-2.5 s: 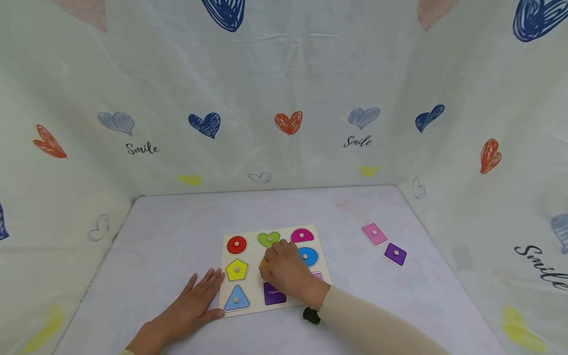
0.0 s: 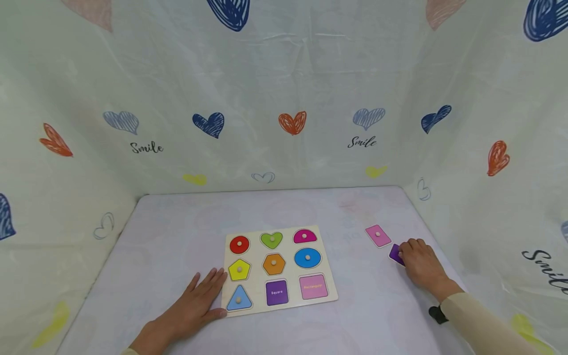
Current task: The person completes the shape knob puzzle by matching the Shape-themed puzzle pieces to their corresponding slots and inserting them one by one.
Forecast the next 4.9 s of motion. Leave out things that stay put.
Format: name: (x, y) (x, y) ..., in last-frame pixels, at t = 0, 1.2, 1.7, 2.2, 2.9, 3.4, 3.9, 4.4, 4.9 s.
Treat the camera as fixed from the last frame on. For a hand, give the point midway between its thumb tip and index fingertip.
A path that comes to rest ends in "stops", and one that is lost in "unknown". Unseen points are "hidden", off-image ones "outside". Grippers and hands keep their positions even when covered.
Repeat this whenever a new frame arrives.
purple square puzzle piece: (399, 254) (387, 255) (368, 252) (343, 250) (302, 262) (282, 279) (277, 289) stops
right hand: (402, 255) (392, 257) (373, 253) (346, 252) (302, 263) (284, 279) (275, 288) stops

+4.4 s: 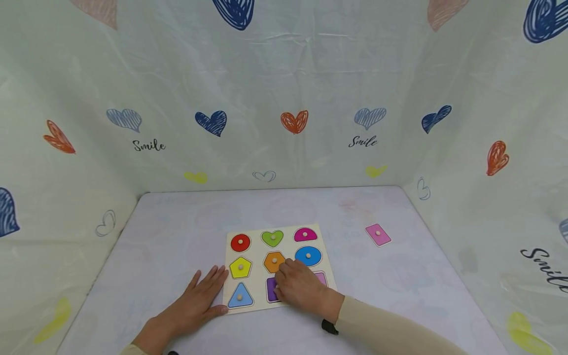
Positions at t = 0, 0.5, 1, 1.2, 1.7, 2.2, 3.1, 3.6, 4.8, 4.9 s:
right hand: (275, 288) (275, 289) (275, 289) (275, 289) (275, 288) (297, 261) (376, 233) stops

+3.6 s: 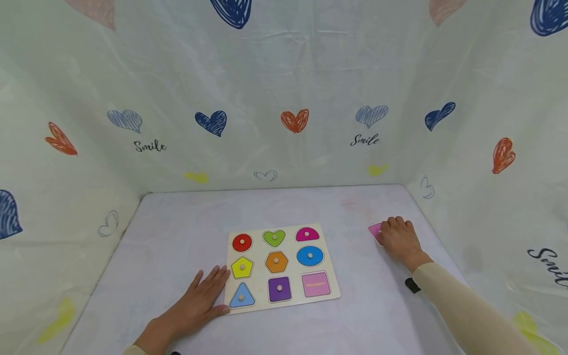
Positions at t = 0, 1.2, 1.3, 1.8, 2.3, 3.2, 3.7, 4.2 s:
pink rectangle puzzle piece: (380, 233) (377, 233) (377, 233) (366, 232) (353, 235) (330, 253) (318, 274) (315, 284)
right hand: (383, 234) (381, 236) (381, 236) (370, 235) (357, 236) (331, 256) (319, 276) (315, 283)

